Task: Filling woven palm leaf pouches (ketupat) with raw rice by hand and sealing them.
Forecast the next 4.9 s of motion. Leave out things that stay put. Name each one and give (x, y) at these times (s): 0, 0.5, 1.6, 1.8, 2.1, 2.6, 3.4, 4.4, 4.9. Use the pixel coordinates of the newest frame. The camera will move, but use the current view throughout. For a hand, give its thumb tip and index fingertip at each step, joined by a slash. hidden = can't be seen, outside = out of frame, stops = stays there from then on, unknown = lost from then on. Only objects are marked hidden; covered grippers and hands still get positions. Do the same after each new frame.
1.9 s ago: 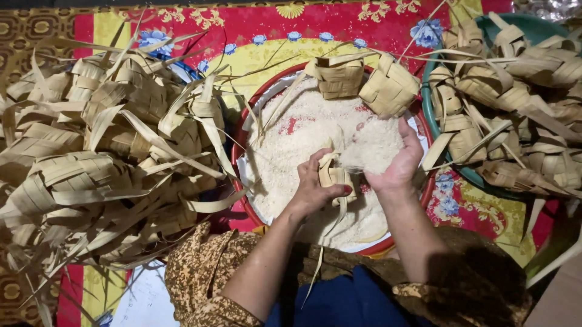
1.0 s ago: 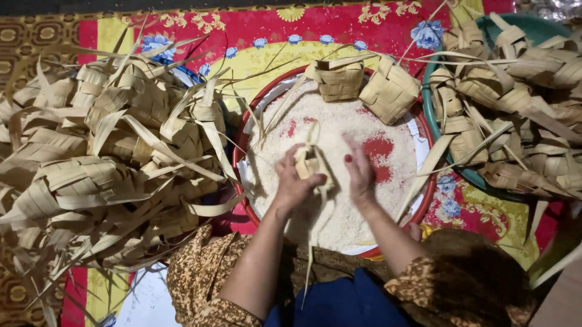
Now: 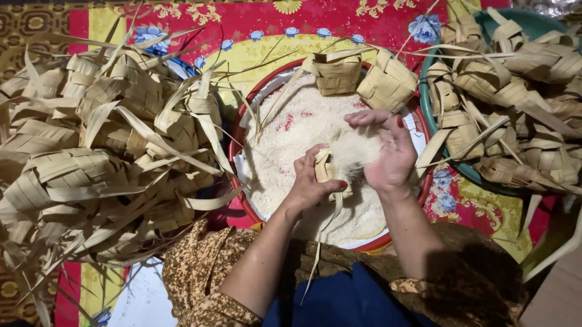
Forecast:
woven palm leaf pouch: (332, 174) (321, 163) (325, 168) (317, 167) stops
left hand: (348, 185)/(327, 146) (337, 174)/(313, 139) (339, 187)/(321, 137) (337, 185)/(319, 137) (334, 183)/(312, 136) (332, 190)/(312, 139) (335, 169)/(309, 135) (334, 184)/(313, 141) (334, 181)/(312, 138)
right hand: (401, 117)/(368, 122) (353, 149)/(339, 143) (333, 160)/(330, 147) (326, 165)/(326, 145) (319, 223)/(326, 199) (343, 149)/(357, 140) (305, 142)/(310, 135) (377, 101)/(357, 103) (391, 97)/(365, 97)

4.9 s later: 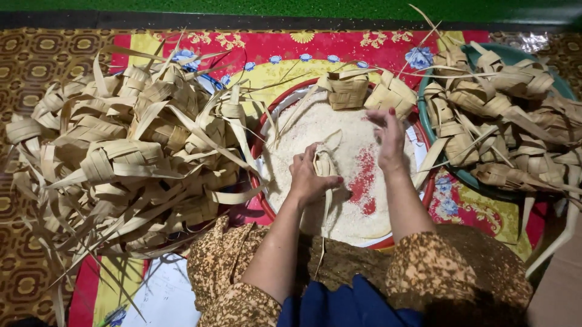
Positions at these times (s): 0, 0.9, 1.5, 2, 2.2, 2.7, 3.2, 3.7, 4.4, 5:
woven palm leaf pouch: (326, 169) (324, 170) (328, 160) (345, 166) (344, 171) (337, 166) (337, 168) (330, 169) (346, 173) (339, 166)
left hand: (343, 182)/(322, 146) (345, 182)/(319, 144) (345, 179)/(320, 139) (348, 186)/(335, 137) (341, 192)/(342, 140) (340, 186)/(337, 136) (356, 172)/(323, 133) (314, 152)/(318, 159) (348, 163)/(342, 162) (340, 175)/(334, 152)
right hand: (391, 107)/(369, 109) (378, 96)/(359, 102) (317, 179)/(328, 147) (337, 178)/(356, 154) (333, 183)/(344, 162) (341, 190)/(338, 169) (336, 182)/(343, 179) (336, 175)/(335, 173) (349, 178)/(354, 177) (343, 183)/(344, 171)

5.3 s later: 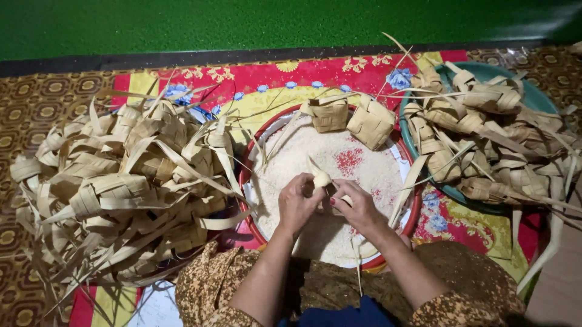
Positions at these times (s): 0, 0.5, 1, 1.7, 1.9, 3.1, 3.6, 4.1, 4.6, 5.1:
woven palm leaf pouch: (325, 192) (321, 189) (325, 195) (322, 198) (322, 198) (323, 202) stops
left hand: (322, 190)/(315, 183) (323, 188)/(317, 188) (309, 183)/(320, 154) (326, 183)/(323, 171) (327, 181)/(325, 170) (335, 185)/(326, 184) stops
right hand: (331, 199)/(335, 199) (325, 209)/(323, 193) (338, 190)/(331, 185) (336, 183)/(326, 193) (336, 185)/(324, 192) (335, 194)/(314, 200) (334, 201)/(314, 209) (336, 198)/(313, 210) (335, 201)/(313, 210) (331, 202)/(314, 208)

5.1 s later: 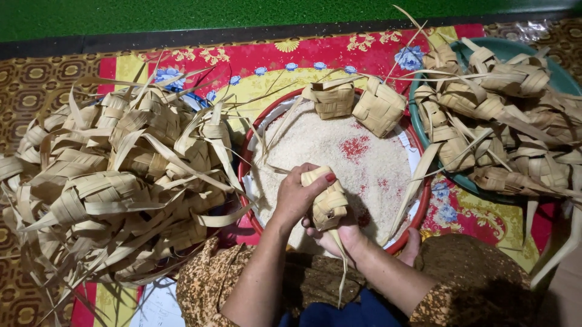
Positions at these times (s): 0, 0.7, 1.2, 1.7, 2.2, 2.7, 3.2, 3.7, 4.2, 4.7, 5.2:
woven palm leaf pouch: (326, 197) (352, 184) (327, 191) (328, 187) (313, 193) (265, 182) (295, 183) (309, 193) (300, 188) (302, 187) (308, 195)
left hand: (337, 182)/(325, 177) (333, 190)/(324, 173) (320, 171)/(314, 166) (321, 174)/(325, 162) (317, 178)/(302, 151) (271, 171)/(251, 149) (306, 174)/(286, 154) (327, 198)/(308, 168) (313, 186)/(293, 161) (314, 183)/(290, 156) (322, 187)/(299, 160)
right hand: (333, 194)/(315, 201) (347, 181)/(357, 149) (329, 191)/(327, 181) (330, 187)/(328, 178) (309, 218)/(320, 189) (302, 232)/(294, 228) (370, 165)/(374, 152) (356, 146)/(343, 146) (375, 131)/(347, 132) (351, 161)/(340, 158) (347, 114)/(331, 119)

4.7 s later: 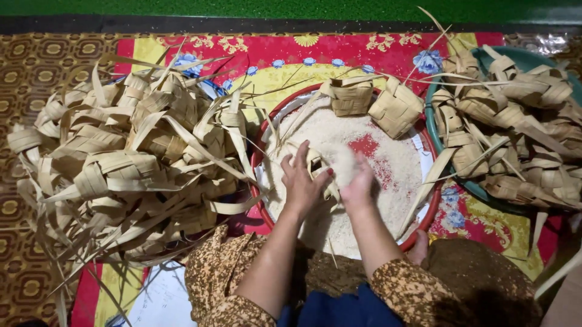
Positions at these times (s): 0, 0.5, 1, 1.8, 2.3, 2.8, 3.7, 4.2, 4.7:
woven palm leaf pouch: (320, 176) (324, 185) (324, 182) (328, 191) (326, 185) (324, 182) (327, 185) stops
left hand: (333, 173)/(310, 145) (340, 178)/(318, 151) (339, 178)/(318, 152) (340, 184)/(321, 156) stops
right hand: (367, 156)/(355, 152) (375, 106)/(358, 111) (362, 170)/(370, 160) (383, 115)/(364, 115) (379, 106)/(352, 112) (351, 153)/(341, 157) (381, 116)/(352, 124) (358, 168)/(340, 157) (382, 107)/(363, 113)

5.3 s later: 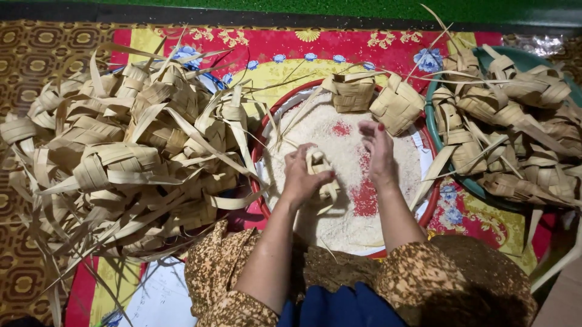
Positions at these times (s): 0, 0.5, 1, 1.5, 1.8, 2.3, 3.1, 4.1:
woven palm leaf pouch: (323, 179) (326, 178) (326, 179) (321, 174) (308, 168) (312, 169) (324, 172) (330, 182)
left hand: (336, 176)/(318, 149) (341, 174)/(319, 146) (342, 177)/(322, 147) (334, 173)/(315, 144) (318, 168)/(296, 138) (320, 161)/(302, 136) (342, 173)/(323, 144) (349, 190)/(331, 153)
right hand: (382, 124)/(360, 121) (359, 149)/(342, 145) (381, 99)/(362, 108) (331, 127)/(327, 121) (289, 140)/(288, 124) (317, 221)/(315, 190) (365, 158)/(366, 144) (386, 110)/(369, 117)

